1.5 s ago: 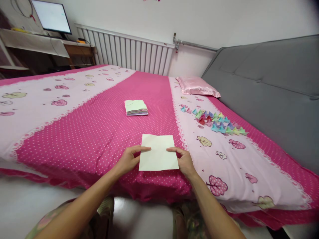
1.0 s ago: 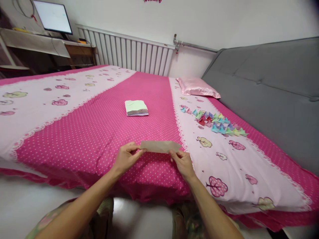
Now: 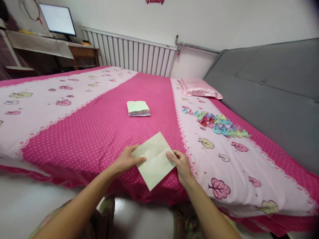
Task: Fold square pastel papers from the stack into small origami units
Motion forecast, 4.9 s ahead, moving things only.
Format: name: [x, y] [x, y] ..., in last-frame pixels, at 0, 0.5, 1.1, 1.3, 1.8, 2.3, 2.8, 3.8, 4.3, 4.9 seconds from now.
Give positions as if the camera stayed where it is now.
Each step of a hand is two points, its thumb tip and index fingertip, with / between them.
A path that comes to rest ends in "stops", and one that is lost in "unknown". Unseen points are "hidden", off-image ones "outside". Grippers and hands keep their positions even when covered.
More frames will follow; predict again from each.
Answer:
pale green paper sheet: [155, 160] [157, 156] [156, 157] [156, 160] [156, 161] [159, 158] [157, 154] [156, 157] [158, 156] [164, 149]
left hand: [148, 158]/[149, 151] [147, 153]/[150, 148] [146, 152]/[149, 150] [142, 150]/[147, 150] [151, 157]/[150, 152] [159, 165]/[162, 150] [161, 170]/[164, 154] [151, 173]/[146, 149] [149, 164]/[146, 144] [154, 150]/[157, 149]
right hand: [168, 153]/[167, 152] [168, 153]/[170, 151] [169, 153]/[168, 151] [171, 154]/[168, 151] [164, 156]/[167, 148] [165, 152]/[166, 147] [153, 161]/[154, 147] [161, 169]/[169, 151] [167, 163]/[168, 151] [175, 151]/[177, 144]

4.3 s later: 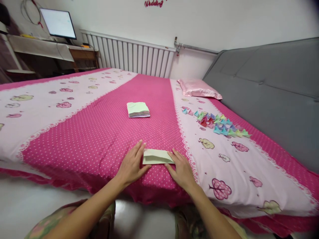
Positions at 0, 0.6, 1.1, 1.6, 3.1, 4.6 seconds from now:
pale green paper sheet: [158, 157] [164, 149] [161, 153] [158, 164] [160, 160] [156, 150]
left hand: [150, 165]/[146, 145] [155, 151]/[158, 150] [159, 155]/[161, 154] [153, 156]/[157, 153] [160, 160]/[158, 161] [158, 159]/[156, 160]
right hand: [167, 163]/[169, 151] [175, 152]/[177, 145] [166, 153]/[164, 149] [165, 156]/[162, 153] [161, 159]/[158, 156] [161, 155]/[164, 153]

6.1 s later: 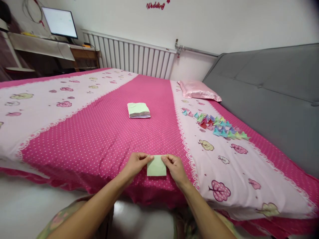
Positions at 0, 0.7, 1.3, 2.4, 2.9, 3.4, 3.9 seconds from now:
pale green paper sheet: [157, 166] [155, 159] [158, 159] [160, 154] [160, 152] [158, 161] [150, 152]
left hand: [155, 156]/[154, 163] [157, 162]/[156, 159] [160, 163]/[160, 163] [154, 156]/[154, 155] [160, 163]/[161, 157] [158, 161]/[157, 154] [150, 152]/[150, 149]
right hand: [162, 157]/[160, 162] [162, 157]/[161, 156] [162, 157]/[161, 159] [170, 151]/[169, 155] [170, 151]/[168, 153] [166, 153]/[161, 152] [162, 159]/[166, 146]

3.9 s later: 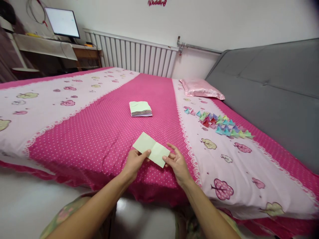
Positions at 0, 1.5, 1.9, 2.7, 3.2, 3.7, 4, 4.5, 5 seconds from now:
pale green paper sheet: [152, 149] [154, 147] [151, 148] [151, 146] [158, 150] [158, 166] [159, 160] [153, 153] [158, 151]
left hand: [152, 149]/[152, 147] [153, 150]/[153, 147] [153, 149]/[153, 146] [153, 149]/[153, 145] [144, 143]/[151, 143] [155, 160]/[157, 158] [156, 161]/[157, 164] [151, 154]/[152, 157] [153, 155]/[154, 160]
right hand: [164, 156]/[168, 144] [163, 157]/[163, 150] [163, 159]/[168, 142] [164, 156]/[163, 149] [165, 155]/[165, 148] [167, 155]/[170, 144] [168, 153]/[173, 141] [162, 163]/[158, 154] [160, 162]/[158, 161]

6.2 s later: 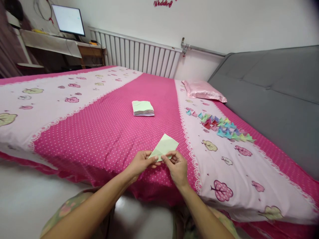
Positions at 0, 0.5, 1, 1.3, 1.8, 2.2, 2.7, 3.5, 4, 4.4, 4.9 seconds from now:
pale green paper sheet: [163, 148] [160, 151] [159, 151] [159, 151] [161, 155] [161, 155] [159, 157] [159, 156] [158, 159] [159, 165] [158, 167]
left hand: [161, 157]/[162, 157] [159, 155]/[160, 160] [156, 152]/[160, 158] [157, 154]/[160, 158] [159, 157]/[160, 162] [159, 157]/[159, 162] [160, 159]/[158, 165] [158, 159]/[157, 155] [159, 159]/[158, 163] [161, 163]/[158, 168] [161, 164]/[157, 169]
right hand: [164, 156]/[167, 156] [161, 158]/[166, 154] [165, 155]/[168, 150] [165, 156]/[168, 149] [169, 153]/[172, 145] [168, 154]/[170, 147] [166, 155]/[169, 148] [162, 158]/[160, 154] [162, 158]/[159, 157] [163, 157]/[163, 160] [164, 156]/[166, 158]

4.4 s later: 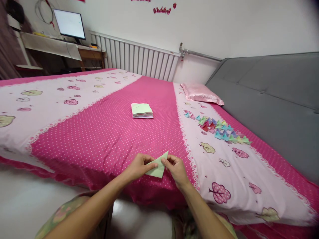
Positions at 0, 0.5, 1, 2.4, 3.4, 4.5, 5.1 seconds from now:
pale green paper sheet: [158, 167] [157, 169] [157, 171] [159, 170] [156, 163] [159, 173] [155, 157]
left hand: [160, 165]/[157, 170] [160, 166]/[156, 171] [160, 169]/[156, 172] [161, 166]/[156, 169] [158, 161]/[153, 167] [161, 171]/[154, 175] [155, 156]/[152, 161]
right hand: [162, 159]/[162, 161] [163, 158]/[165, 160] [166, 155]/[165, 159] [168, 154]/[166, 152] [161, 160]/[160, 162] [168, 154]/[165, 158] [163, 157]/[162, 161]

